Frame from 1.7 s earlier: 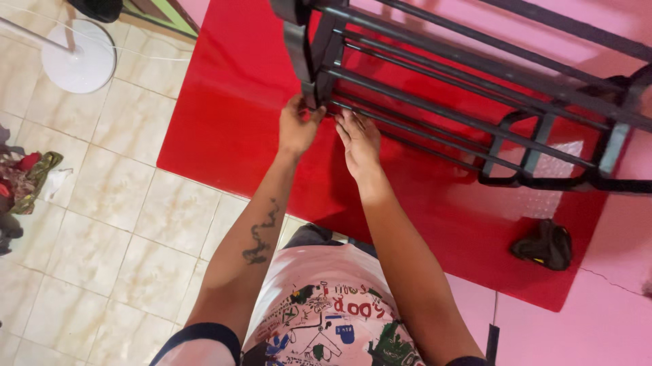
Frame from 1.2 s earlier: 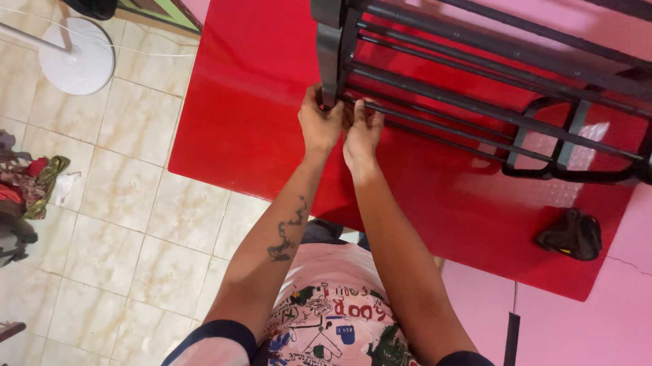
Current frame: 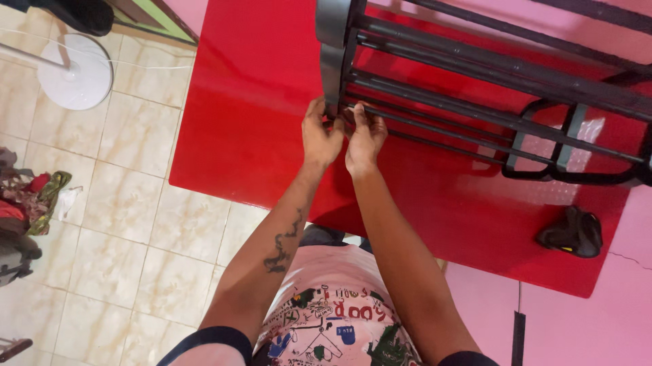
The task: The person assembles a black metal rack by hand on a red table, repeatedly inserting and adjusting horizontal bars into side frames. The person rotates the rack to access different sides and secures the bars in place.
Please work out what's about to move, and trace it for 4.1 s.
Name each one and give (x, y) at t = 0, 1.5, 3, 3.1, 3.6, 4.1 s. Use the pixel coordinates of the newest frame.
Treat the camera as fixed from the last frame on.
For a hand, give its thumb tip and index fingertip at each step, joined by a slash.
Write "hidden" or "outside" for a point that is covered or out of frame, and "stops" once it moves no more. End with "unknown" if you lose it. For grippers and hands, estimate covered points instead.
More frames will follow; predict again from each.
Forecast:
left hand: (338, 119)/(339, 102) (355, 77)/(351, 78) (344, 81)/(349, 86) (346, 86)/(352, 89) (331, 87)/(344, 92) (327, 107)/(336, 112)
right hand: (360, 106)/(360, 105) (380, 91)/(379, 81) (388, 97)/(391, 86) (389, 98)/(390, 89) (383, 107)/(383, 92) (388, 118)/(387, 97)

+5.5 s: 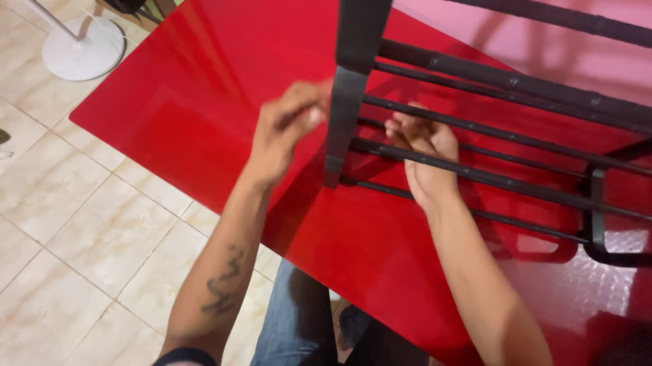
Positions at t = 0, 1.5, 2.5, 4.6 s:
black metal rack: (489, 117) (473, 108) (483, 107) (517, 79)
left hand: (318, 107)/(331, 79) (349, 59)/(347, 51) (361, 45)/(352, 36) outside
right hand: (406, 122)/(407, 107) (385, 71)/(383, 63) (387, 66)/(386, 60) unknown

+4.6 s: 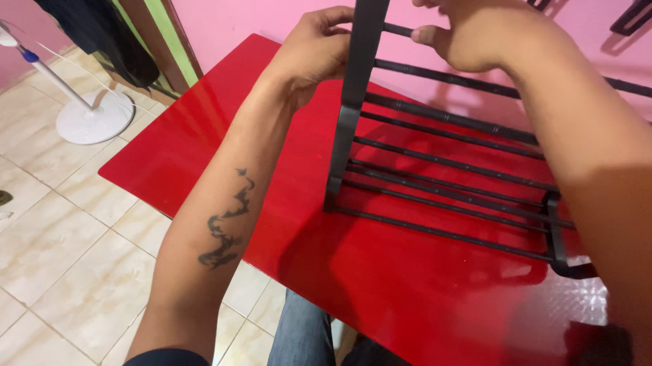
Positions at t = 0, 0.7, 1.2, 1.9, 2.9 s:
black metal rack: (469, 122) (453, 121) stops
left hand: (369, 39)/(375, 20) (361, 18)/(370, 25) (361, 14)/(366, 26) (365, 17)/(357, 10) (350, 0)/(344, 21)

